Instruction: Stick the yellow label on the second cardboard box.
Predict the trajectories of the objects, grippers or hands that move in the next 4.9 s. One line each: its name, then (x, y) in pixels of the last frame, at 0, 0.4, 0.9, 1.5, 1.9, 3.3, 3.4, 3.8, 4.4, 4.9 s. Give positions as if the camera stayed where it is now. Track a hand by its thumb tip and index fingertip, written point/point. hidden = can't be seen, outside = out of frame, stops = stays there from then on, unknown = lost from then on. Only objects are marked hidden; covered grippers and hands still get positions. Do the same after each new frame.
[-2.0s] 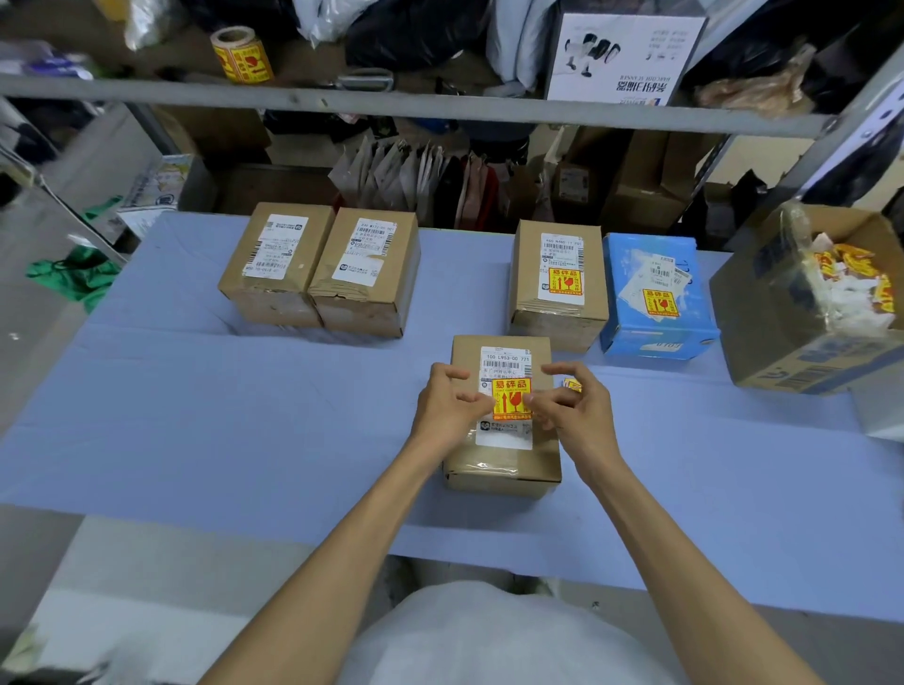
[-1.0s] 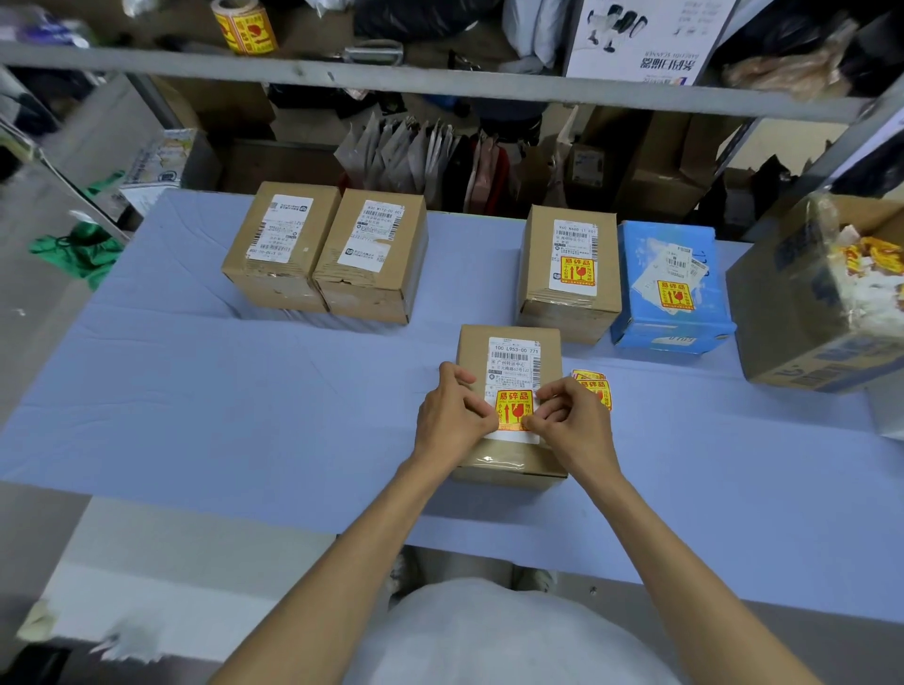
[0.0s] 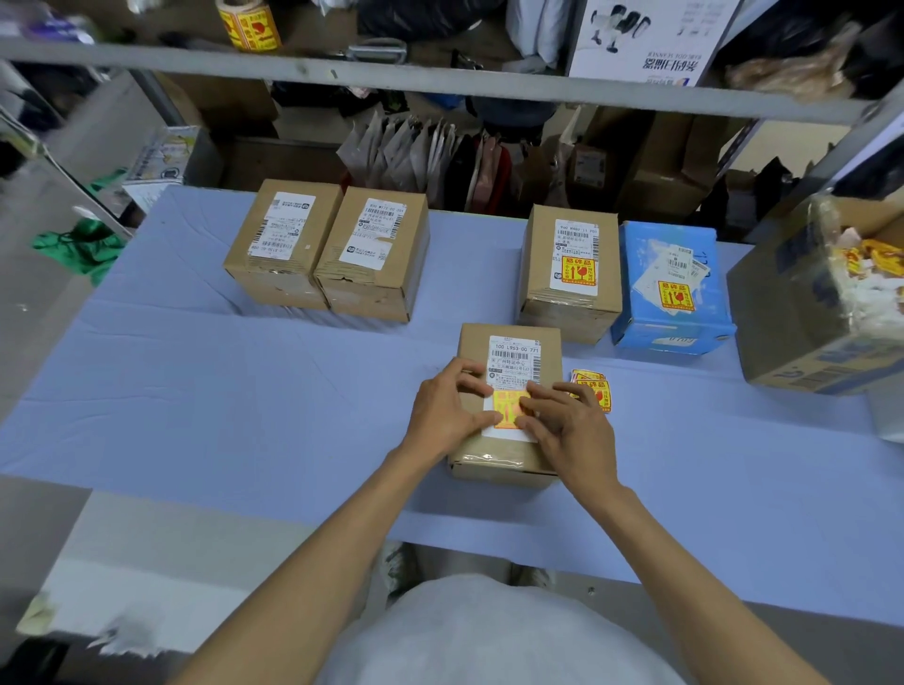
white label backing paper: hidden hidden (481, 349) (518, 332) (535, 330) (736, 327) (765, 322) outside hidden hidden
left hand: (505, 418)/(486, 375) (499, 418)/(490, 376) (479, 354)/(499, 345) (521, 322)/(519, 325) (537, 325)/(536, 318) (732, 318)/(728, 320) (766, 314)/(760, 318) (863, 316)/(844, 300) (896, 286)/(892, 261) (760, 263)/(752, 242)
right hand: (520, 418)/(523, 402) (529, 407)/(526, 394) (512, 366)/(510, 349) (528, 341)/(522, 316) (543, 327)/(533, 322) (749, 324)/(742, 322) (778, 320)/(775, 317) outside outside (780, 269)/(796, 238)

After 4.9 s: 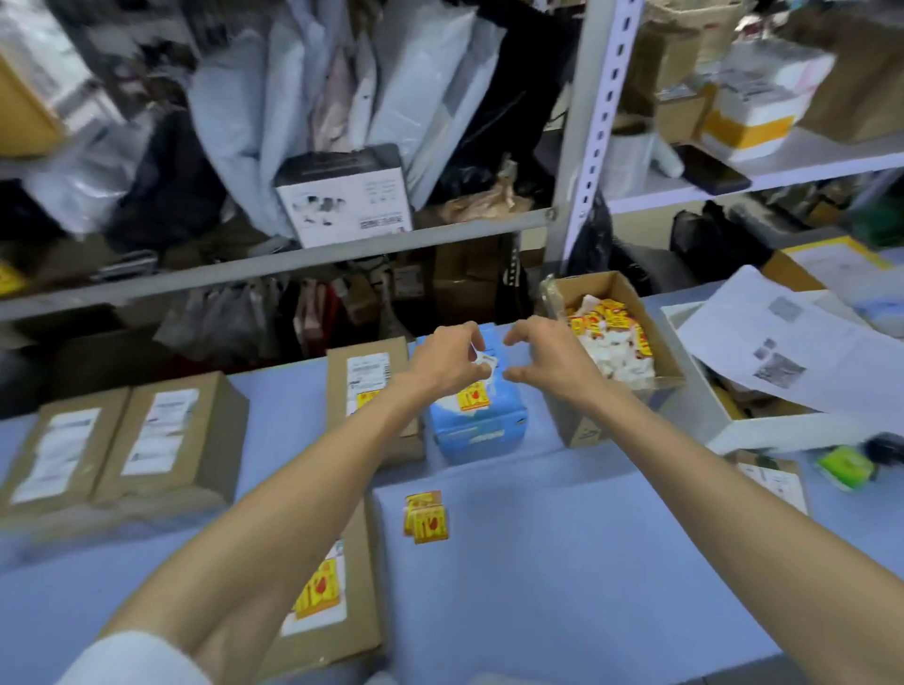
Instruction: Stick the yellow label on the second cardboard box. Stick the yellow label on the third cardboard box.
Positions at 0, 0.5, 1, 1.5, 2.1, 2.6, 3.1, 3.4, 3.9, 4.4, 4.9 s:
brown cardboard box: (328, 593) (328, 593) (328, 593) (324, 575) (277, 542) (256, 491) (265, 440) (272, 417) stops
yellow fragile label: (318, 588) (318, 588) (318, 588) (315, 589) (267, 547) (249, 491) (258, 436) (268, 409) (274, 413) stops
left hand: (488, 369)/(480, 351) (293, 453)/(287, 437) (264, 557)/(246, 517) (291, 606)/(251, 542) (241, 551)/(227, 524) (216, 512)/(200, 480) (225, 454)/(212, 424) (244, 428)/(230, 401) (252, 430)/(233, 398) (165, 444)/(176, 428) (117, 468)/(114, 449)
right hand: (502, 371)/(507, 340) (325, 437)/(331, 394) (329, 536)/(333, 503) (318, 589)/(359, 524) (262, 565)/(282, 509) (252, 507)/(274, 472) (261, 447)/(286, 421) (270, 423)/(291, 397) (281, 430)/(301, 402) (266, 430)/(272, 415) (196, 447)/(203, 426)

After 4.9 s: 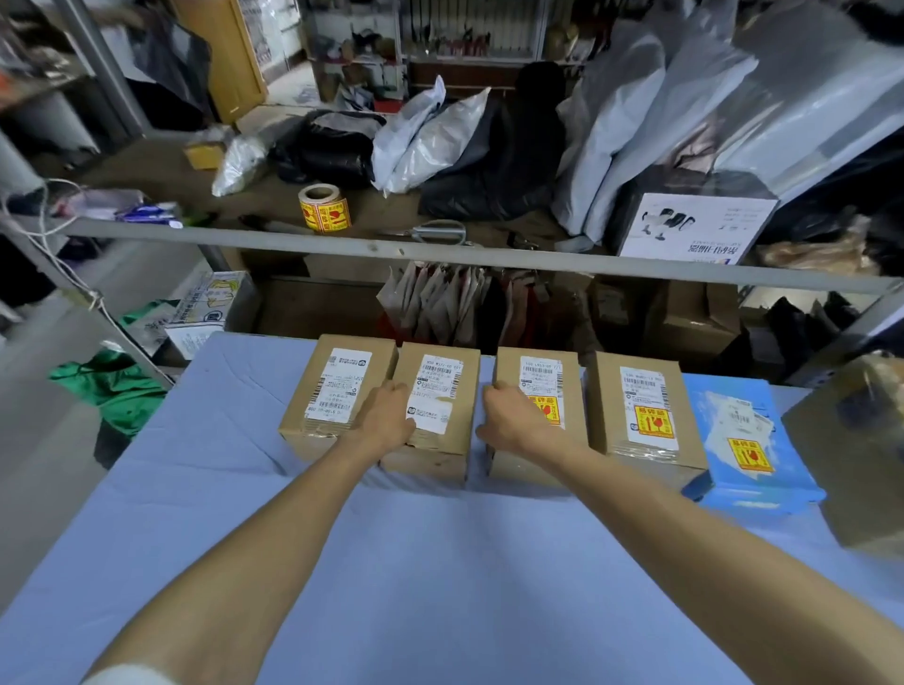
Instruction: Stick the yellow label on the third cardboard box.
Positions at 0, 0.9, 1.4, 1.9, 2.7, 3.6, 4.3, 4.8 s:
brown cardboard box: (431, 411) (433, 406) (422, 470) (456, 547) (602, 572) stops
yellow fragile label: (684, 580) (684, 580) (684, 580) (684, 580) hidden (688, 580) (709, 537) (670, 528)
left hand: (410, 417)/(404, 397) (427, 425)/(407, 373) (409, 495)/(385, 431) (442, 570)/(409, 507) (585, 596)/(547, 530) (587, 574)/(543, 524) (595, 552)/(563, 512) (654, 498)/(657, 507)
right hand: (488, 422)/(489, 402) (435, 428)/(473, 385) (429, 502)/(456, 453) (473, 592)/(496, 520) (627, 603)/(648, 531) (677, 568)/(708, 573) (700, 525)/(707, 530) (653, 508)/(653, 504)

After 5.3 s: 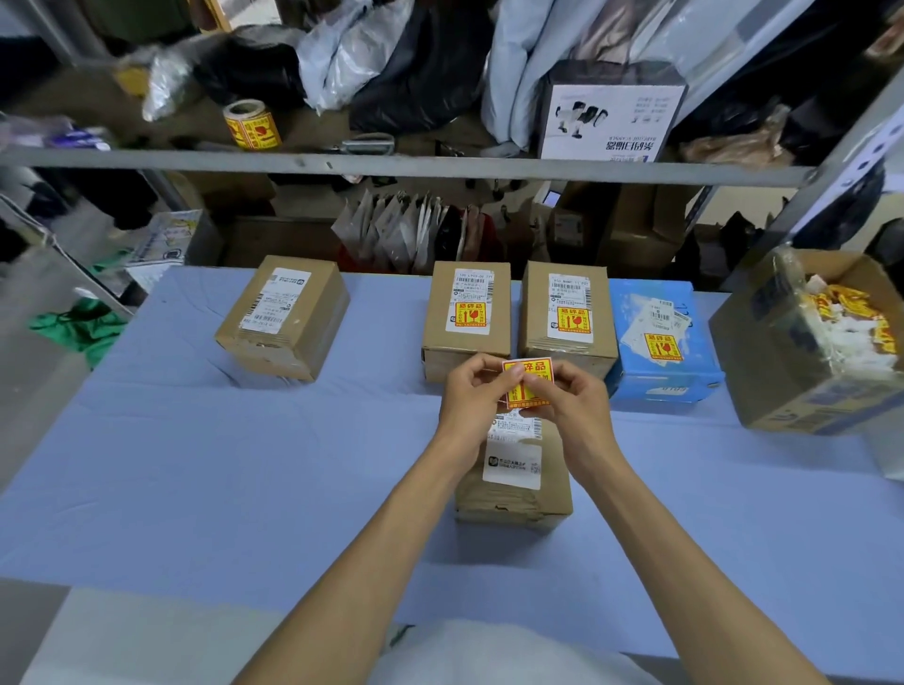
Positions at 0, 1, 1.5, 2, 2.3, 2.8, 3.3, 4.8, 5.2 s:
yellow fragile label: (527, 383) (549, 389) (543, 395) (527, 415) (524, 413) (522, 415) (533, 404) (523, 404) (528, 413)
left hand: (521, 366)/(521, 370) (512, 390)/(519, 398) (518, 393)/(523, 402) (522, 397)/(527, 405) (525, 389)/(523, 409) (526, 377)/(515, 400) (487, 406)/(497, 398) (518, 395)/(519, 391) (514, 405)/(517, 404)
right hand: (524, 371)/(521, 369) (544, 386)/(543, 382) (538, 395)/(546, 377) (528, 397)/(515, 405) (526, 396)/(513, 407) (528, 397)/(516, 410) (562, 398)/(547, 402) (551, 396)/(555, 394) (550, 401)/(543, 409)

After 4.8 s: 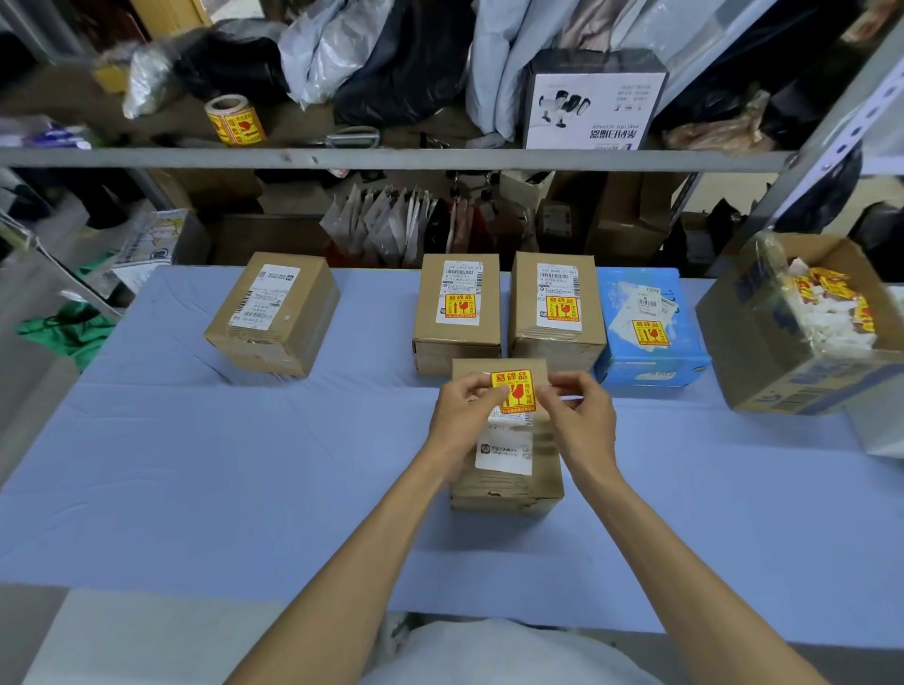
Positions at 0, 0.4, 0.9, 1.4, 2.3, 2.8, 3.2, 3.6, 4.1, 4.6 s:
yellow fragile label: (513, 391) (518, 400) (509, 423) (504, 440) stops
white label backing paper: hidden hidden hidden hidden hidden hidden hidden (479, 399) (502, 379) (523, 369)
left hand: (508, 382)/(509, 379) (504, 393)/(508, 391) (496, 423)/(486, 417) (491, 440)/(475, 429) (497, 446)/(480, 430) (491, 438)/(482, 436) (485, 438)/(481, 435) (476, 389)/(487, 389) (501, 369)/(502, 366) (524, 370)/(515, 358)
right hand: (541, 383)/(544, 381) (539, 388)/(533, 396) (527, 425)/(528, 423) (520, 449)/(524, 441) (507, 450)/(524, 434) (516, 440)/(521, 432) (521, 437)/(531, 431) (498, 405)/(502, 394) (500, 383)/(504, 373) (520, 367)/(540, 360)

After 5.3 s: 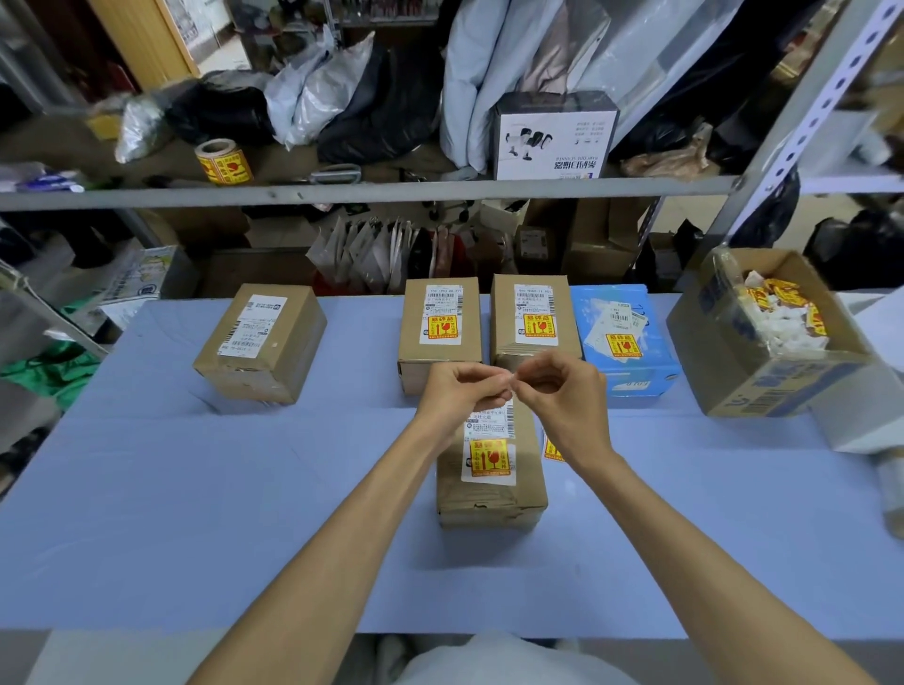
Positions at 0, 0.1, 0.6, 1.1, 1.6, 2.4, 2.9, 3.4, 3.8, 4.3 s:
brown cardboard box: (490, 453) (490, 453) (490, 453) (490, 453) (490, 453) (490, 453) (488, 447) (470, 454) (379, 457) (331, 394)
yellow fragile label: (489, 456) (489, 456) (489, 456) (489, 456) (489, 456) (489, 456) (489, 456) (469, 468) (375, 467) (326, 399)
left hand: (508, 379)/(512, 373) (514, 377)/(518, 374) (579, 361)/(585, 356) (730, 330)/(732, 317) (781, 288)/(768, 277) (511, 371)/(508, 358) (466, 425)/(440, 392) (447, 461)/(416, 421) (353, 464)/(330, 431) (305, 390)/(290, 358)
right hand: (508, 377)/(517, 370) (512, 381)/(518, 376) (588, 362)/(594, 354) (783, 326)/(776, 318) (819, 293)/(816, 287) (550, 361)/(555, 325) (509, 426)/(518, 389) (477, 459)/(503, 405) (382, 459)/(399, 407) (336, 393)/(351, 364)

